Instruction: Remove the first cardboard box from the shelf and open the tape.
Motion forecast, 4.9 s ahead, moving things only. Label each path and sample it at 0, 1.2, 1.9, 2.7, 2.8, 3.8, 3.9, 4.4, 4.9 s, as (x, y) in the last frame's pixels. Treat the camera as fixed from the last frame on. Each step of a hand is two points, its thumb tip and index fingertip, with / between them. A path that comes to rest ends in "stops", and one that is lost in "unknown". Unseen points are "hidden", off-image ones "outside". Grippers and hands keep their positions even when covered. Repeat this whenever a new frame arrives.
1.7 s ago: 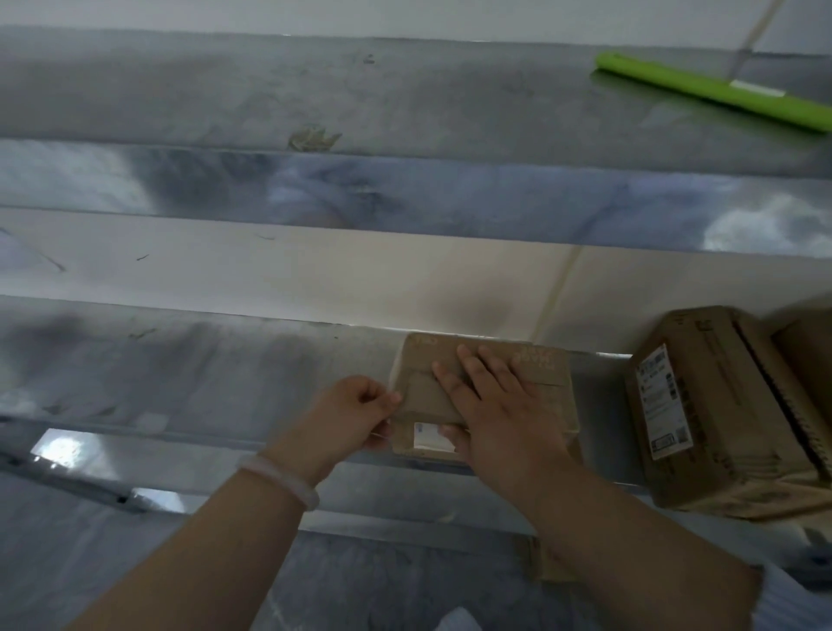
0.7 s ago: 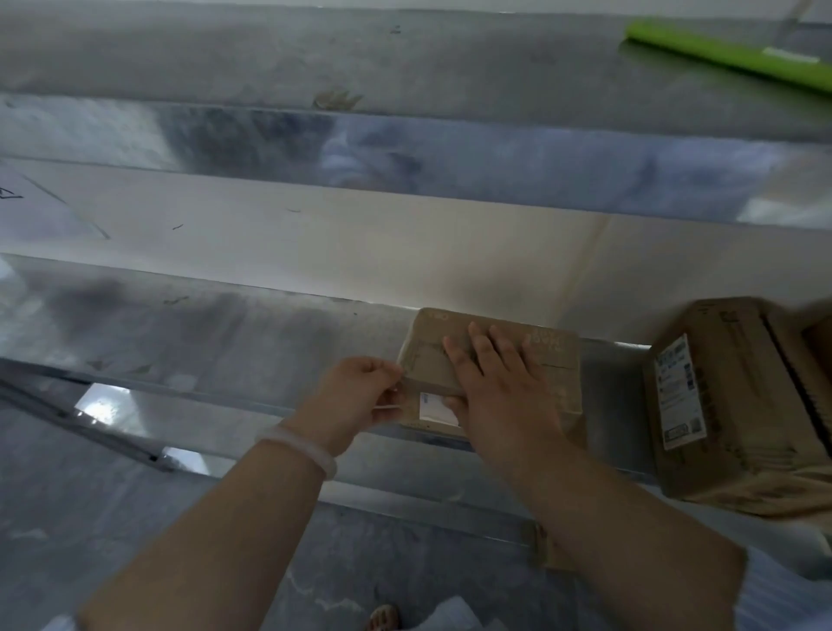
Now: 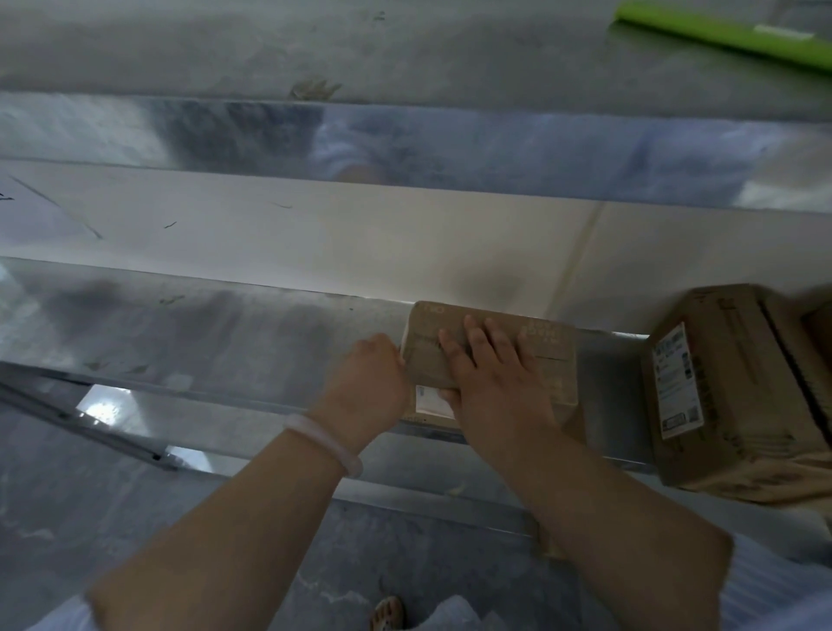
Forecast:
short scrap of clear packing tape: (404, 343) hidden (426, 301) (383, 309) (386, 315) (413, 305) (395, 303) (407, 302) (403, 302)
left hand: (390, 358)/(391, 362) (407, 341)/(401, 351) (413, 295)/(412, 299) (378, 289)/(401, 301) (383, 299)/(402, 301) (413, 308)/(433, 296) (418, 310)/(429, 285) (416, 287)/(418, 294) (404, 291)/(410, 298)

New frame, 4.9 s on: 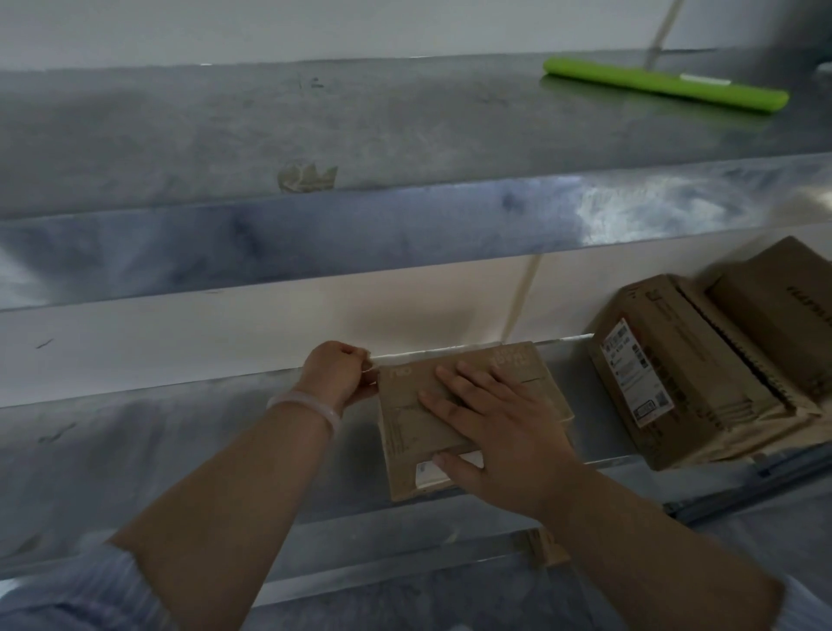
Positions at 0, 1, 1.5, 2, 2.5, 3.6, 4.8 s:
small brown cardboard box: (472, 420) (469, 418) (469, 420) (469, 424) (476, 419) (473, 421) (438, 406)
short scrap of clear packing tape: (372, 364) (374, 374) (320, 386) (328, 389) (359, 379) stops
left hand: (365, 351)/(374, 357) (373, 382)/(373, 381) (313, 378)/(318, 386) (311, 394)/(321, 382) (502, 441)/(486, 374) (475, 450)/(453, 351) (450, 448)/(455, 411)
right hand: (436, 448)/(426, 388) (438, 429)/(427, 383) (438, 431)/(437, 385) (474, 429)/(460, 393) (557, 432)/(542, 435) (535, 422)/(551, 360) (521, 437)/(524, 420)

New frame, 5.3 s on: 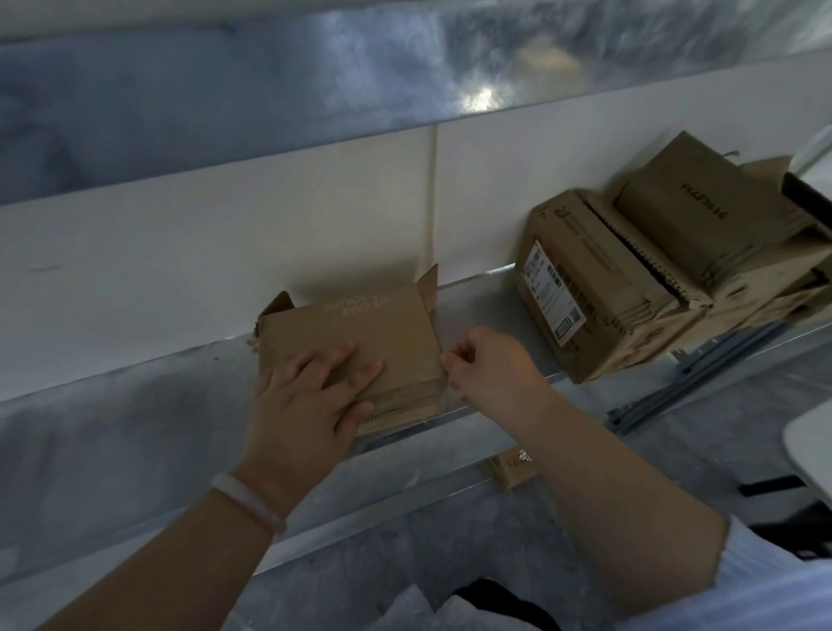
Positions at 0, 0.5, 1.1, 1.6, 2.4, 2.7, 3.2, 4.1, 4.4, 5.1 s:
small brown cardboard box: (351, 364) (353, 362) (353, 365) (358, 364) (359, 366) (361, 364) (375, 366) stops
long strip of clear packing tape: (445, 364) (449, 368) (443, 352) (450, 363) (449, 362) (457, 383) (463, 307) (468, 321) (465, 300) (449, 323)
left hand: (368, 397)/(371, 360) (371, 393)/(374, 358) (371, 394)/(373, 359) (372, 394)/(378, 359) (373, 381)/(379, 357) (378, 380)/(383, 359) (368, 308)/(371, 308) (407, 363)/(385, 277) (405, 354)/(382, 273) (406, 353)/(380, 272)
right hand: (444, 354)/(447, 364) (451, 361)/(448, 370) (443, 348)/(447, 359) (450, 359)/(449, 371) (452, 362)/(452, 373) (466, 377)/(463, 392) (475, 288)/(466, 302) (487, 308)/(479, 315) (484, 297)/(484, 287) (457, 323)/(455, 329)

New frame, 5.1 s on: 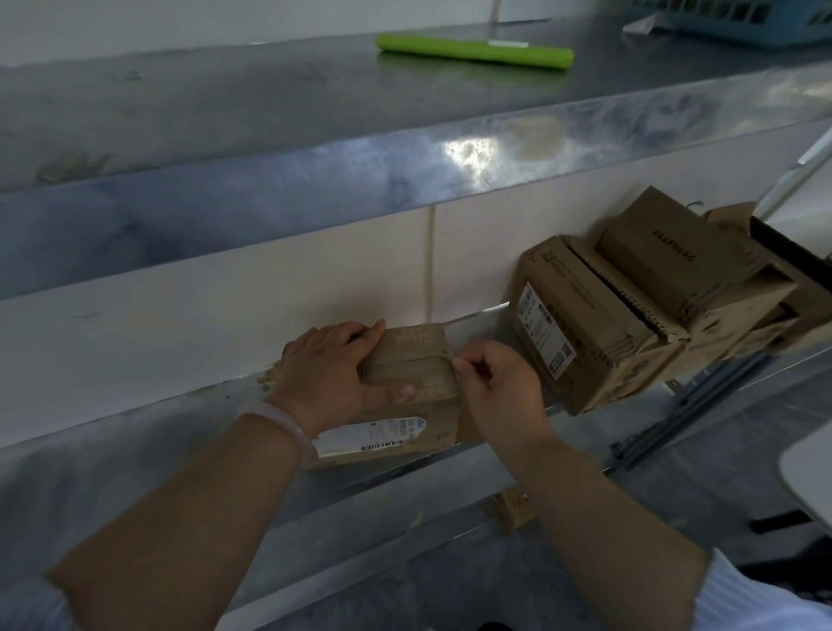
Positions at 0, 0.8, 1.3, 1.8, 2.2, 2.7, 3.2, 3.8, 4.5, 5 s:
long strip of clear packing tape: (450, 359) (446, 354) (458, 357) (440, 365) (445, 353) (423, 343) (424, 334) (420, 334) (394, 350) (378, 361)
left hand: (411, 388)/(385, 313) (409, 386)/(385, 314) (410, 385)/(385, 312) (411, 385)/(385, 313) (412, 383)/(384, 313) (406, 383)/(393, 320) (436, 362)/(427, 338) (422, 345)/(416, 350) (370, 364)/(376, 353) (369, 354)/(349, 365)
right hand: (457, 359)/(455, 365) (454, 335)/(449, 352) (481, 351)/(486, 352) (454, 374)/(457, 385) (449, 364)/(450, 374) (426, 331)/(429, 332) (433, 340)/(419, 331) (426, 356)/(435, 318) (420, 375)/(417, 350) (412, 368)/(397, 343)

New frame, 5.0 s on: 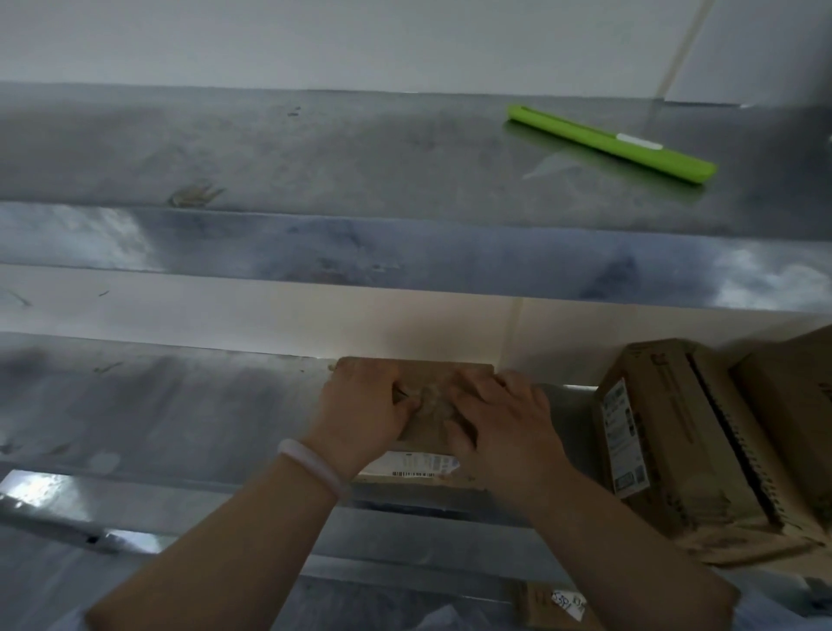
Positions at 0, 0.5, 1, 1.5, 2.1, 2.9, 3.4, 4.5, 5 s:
long strip of clear packing tape: (424, 399) (390, 390) (394, 399) (373, 393) (348, 386) (319, 390) (321, 403) hidden hidden
left hand: (417, 389)/(396, 391) (383, 393)/(388, 385) (393, 391)/(383, 386) (322, 378)/(327, 383) (352, 379)/(332, 390) (306, 381)/(322, 383) (323, 398)/(319, 407) (308, 387)/(329, 381) (361, 434)/(362, 397)
right hand: (450, 421)/(449, 389) (445, 422)/(447, 393) (446, 421)/(434, 391) (444, 420)/(431, 397) (442, 423)/(431, 394) (445, 423)/(432, 394) (445, 419)/(430, 391) (498, 408)/(486, 399) (456, 441)/(450, 407)

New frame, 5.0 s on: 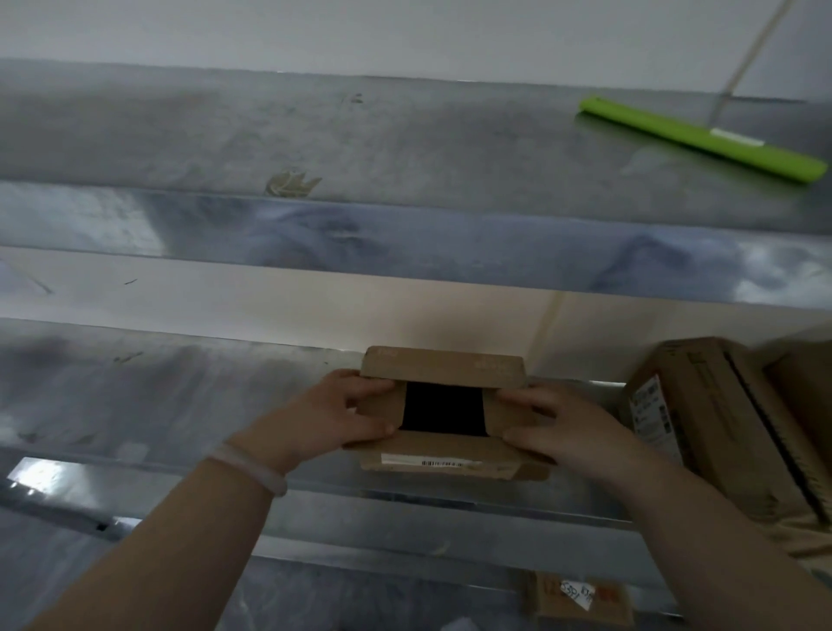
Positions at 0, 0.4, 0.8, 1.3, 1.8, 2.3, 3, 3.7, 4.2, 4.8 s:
small brown cardboard box: (449, 412) (447, 401) (465, 406) (467, 436) (461, 460) (462, 478) (464, 479) (338, 457) outside outside
left hand: (403, 428)/(398, 390) (417, 408)/(390, 342) (369, 429)/(380, 345) (389, 505)/(393, 417) (432, 501)/(415, 446) (440, 512)/(425, 458) (384, 498)/(358, 478) (224, 495)/(194, 518) outside outside
right hand: (499, 436)/(490, 401) (469, 411)/(507, 349) (557, 420)/(539, 356) (520, 453)/(528, 427) (526, 483)/(543, 443) (517, 506)/(537, 448) (543, 504)/(574, 479) (433, 484)/(459, 496) (66, 491)/(111, 496) outside/(5, 412)

